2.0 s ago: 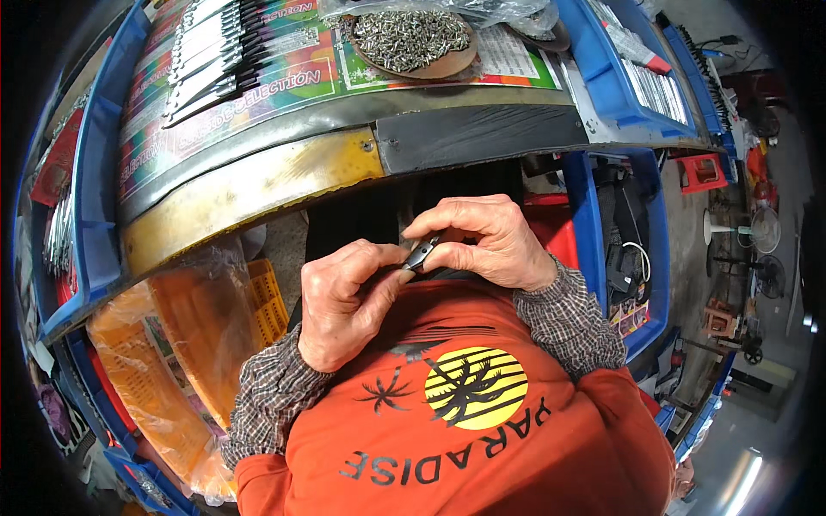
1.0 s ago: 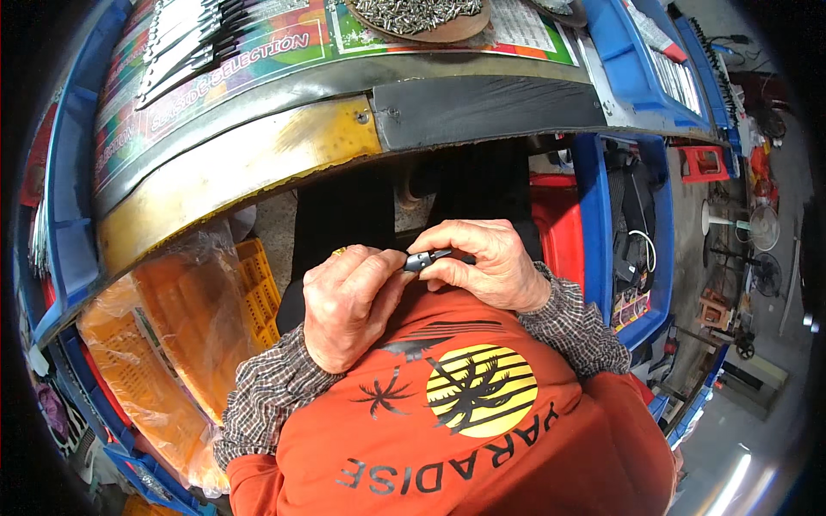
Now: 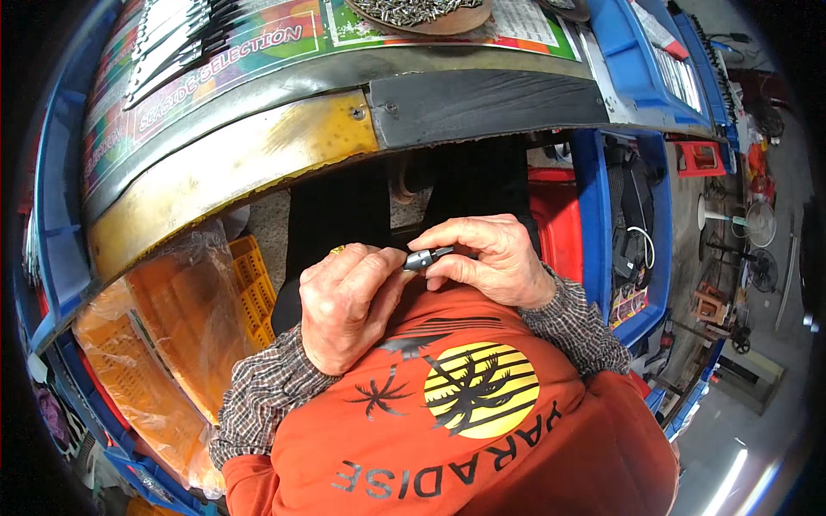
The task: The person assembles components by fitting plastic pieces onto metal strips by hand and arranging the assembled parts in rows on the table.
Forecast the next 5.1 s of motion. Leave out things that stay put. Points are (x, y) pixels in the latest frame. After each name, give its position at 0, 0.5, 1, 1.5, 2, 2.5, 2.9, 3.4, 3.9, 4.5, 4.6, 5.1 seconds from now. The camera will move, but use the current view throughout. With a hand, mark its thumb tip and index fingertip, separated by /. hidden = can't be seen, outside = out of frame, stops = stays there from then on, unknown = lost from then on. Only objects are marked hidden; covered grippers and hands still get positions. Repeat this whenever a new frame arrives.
metal strip assembly with black plastic tip: (419, 259) (420, 266) (418, 267) (413, 262) (415, 263) (416, 258) (410, 235) (390, 217) (350, 193) (348, 193) (348, 192) (356, 201)
left hand: (400, 274)/(400, 259) (402, 277)/(402, 263) (399, 278)/(400, 265) (396, 274)/(395, 260) (396, 274)/(397, 258) (398, 270)/(397, 254) (390, 247)/(389, 234) (369, 227)/(368, 217) (332, 210)/(326, 197) unknown
right hand: (429, 268)/(415, 247) (427, 269)/(418, 253) (423, 271)/(416, 259) (422, 268)/(414, 254) (422, 267)/(414, 252) (421, 264)/(415, 246) (447, 231)/(441, 217) (474, 174)/(477, 169) (444, 44)/(448, 17) (435, 54)/(438, 27) (435, 54)/(435, 29) (432, 41)/(443, 31)

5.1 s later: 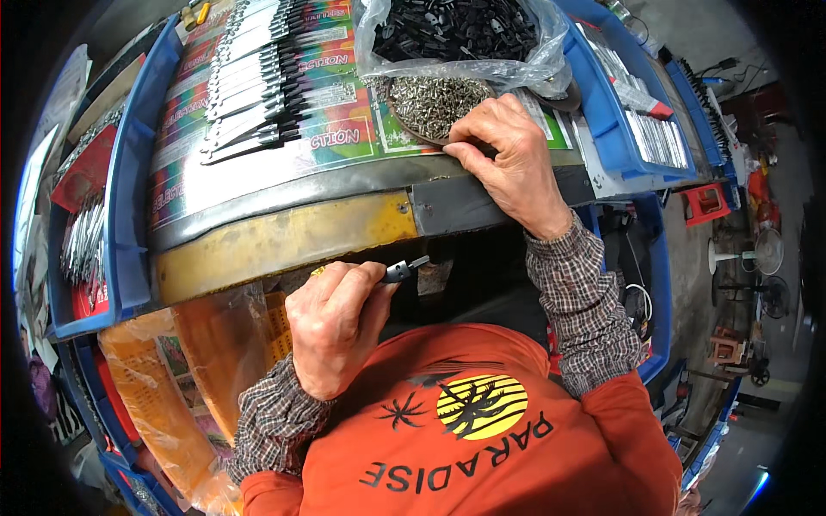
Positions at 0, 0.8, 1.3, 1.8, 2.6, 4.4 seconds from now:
metal strip assembly with black plastic tip: (396, 272) (419, 292) (420, 289) (438, 285) (398, 262) (414, 281)
left hand: (380, 284)/(376, 276) (409, 306)/(409, 291) (408, 299)/(409, 286) (414, 293)/(420, 276) (381, 281)/(381, 261) (401, 295)/(400, 282)
right hand: (452, 147)/(460, 139) (433, 287)/(437, 276) (436, 293)/(436, 277) (447, 268)/(438, 261) (441, 155)/(454, 137) (428, 284)/(435, 274)

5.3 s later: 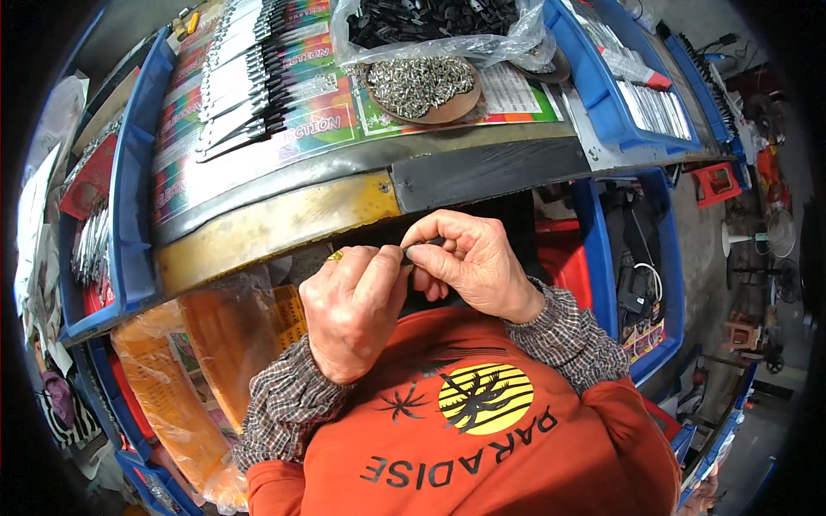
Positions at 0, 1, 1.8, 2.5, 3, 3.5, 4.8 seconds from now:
metal strip assembly with black plastic tip: (408, 254) (251, 64) (258, 51) hidden hidden hidden hidden
left hand: (394, 266)/(396, 251) (240, 75)/(243, 59) (249, 58)/(256, 47) (119, 179)/(120, 177) (109, 262)/(109, 263) (107, 260)/(107, 262) (77, 239)/(72, 223)
right hand: (411, 250)/(402, 248) (435, 201)/(435, 189) (438, 205)/(437, 192) (454, 190)/(447, 183) (452, 184)/(446, 177) (470, 194)/(462, 191) (607, 84)/(603, 76)

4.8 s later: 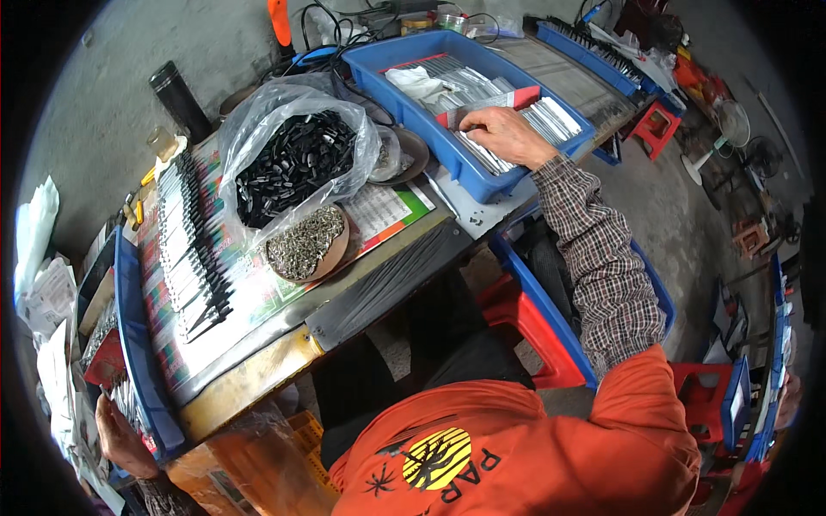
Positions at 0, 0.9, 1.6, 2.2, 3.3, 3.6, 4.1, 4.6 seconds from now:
thin silver metal strip: hidden (260, 374) (339, 382) (350, 385) (350, 381) (361, 411) (346, 360) (332, 360)
thin silver metal strip: hidden (467, 176) (360, 376) (358, 382) (357, 378) (364, 412) (349, 361) (335, 361)
left hand: (109, 406)/(100, 395) (273, 382)/(264, 379) (344, 385)/(342, 372) (346, 382)/(349, 372) (347, 376)/(352, 371) (363, 402)/(367, 398) (356, 366)/(341, 356) (336, 363)/(325, 354)
right hand: (471, 134)/(468, 126) (460, 199)/(470, 191) (362, 391)/(334, 358) (357, 390)/(332, 357) (357, 384)/(329, 348) (363, 391)/(355, 384) (352, 356)/(346, 347) (335, 321)/(330, 307)

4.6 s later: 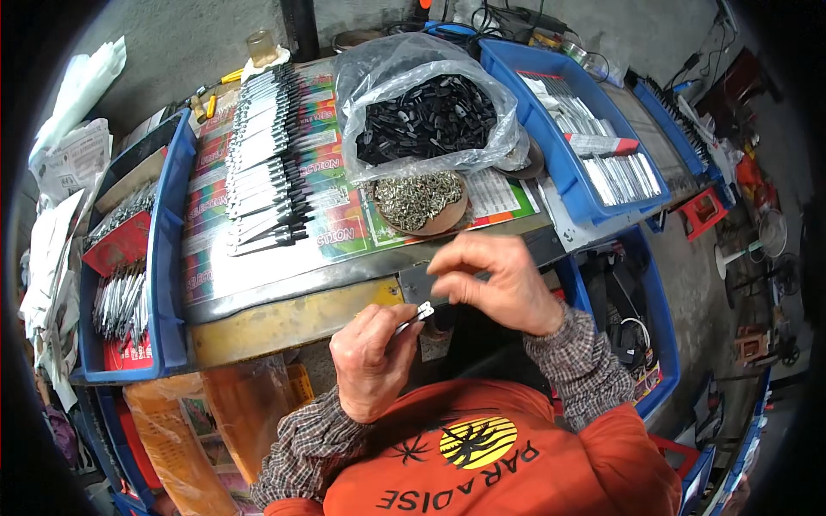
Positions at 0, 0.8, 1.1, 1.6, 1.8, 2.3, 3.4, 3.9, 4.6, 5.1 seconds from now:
thin silver metal strip: (412, 320) (372, 305) (372, 306) (383, 322) (399, 331) (419, 346) hidden hidden hidden hidden
thin silver metal strip: (414, 322) (375, 308) (375, 309) (385, 325) (402, 334) (421, 348) hidden hidden hidden hidden
black plastic tip piece: hidden (406, 117) (408, 121) (427, 250) (441, 305) (439, 330) (444, 367) (443, 377) stops
left hand: (412, 324)/(410, 312) (366, 318)/(366, 303) (367, 317)/(366, 305) (378, 332)/(377, 320) (393, 339)/(394, 327) (414, 352)/(418, 341) (426, 381)/(427, 369) stops
right hand: (437, 281)/(436, 266) (408, 125)/(408, 110) (409, 125)/(407, 113) (437, 258)/(427, 233) (446, 312)/(438, 290) (451, 328)/(437, 316) (445, 376)/(440, 358) (447, 381)/(439, 368) stops

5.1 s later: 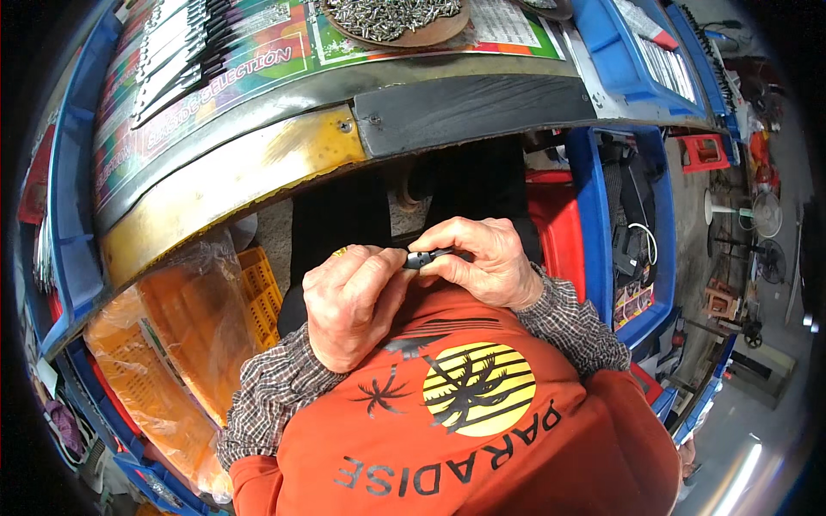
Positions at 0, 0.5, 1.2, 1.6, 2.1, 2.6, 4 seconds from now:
black plastic tip piece: (419, 259) (417, 237) (351, 187) (353, 189) (356, 194) (371, 202) (391, 229)
left hand: (401, 272)/(398, 257) (394, 251)/(393, 237) (328, 209)/(322, 192) (331, 212)/(323, 194) (334, 214)/(328, 200) (351, 221)/(343, 209) (368, 233)/(374, 212)
right hand: (424, 265)/(418, 247) (436, 233)/(429, 203) (424, 60)/(425, 24) (419, 62)/(425, 31) (435, 60)/(435, 42) (406, 147)/(410, 135) (408, 232)/(398, 197)

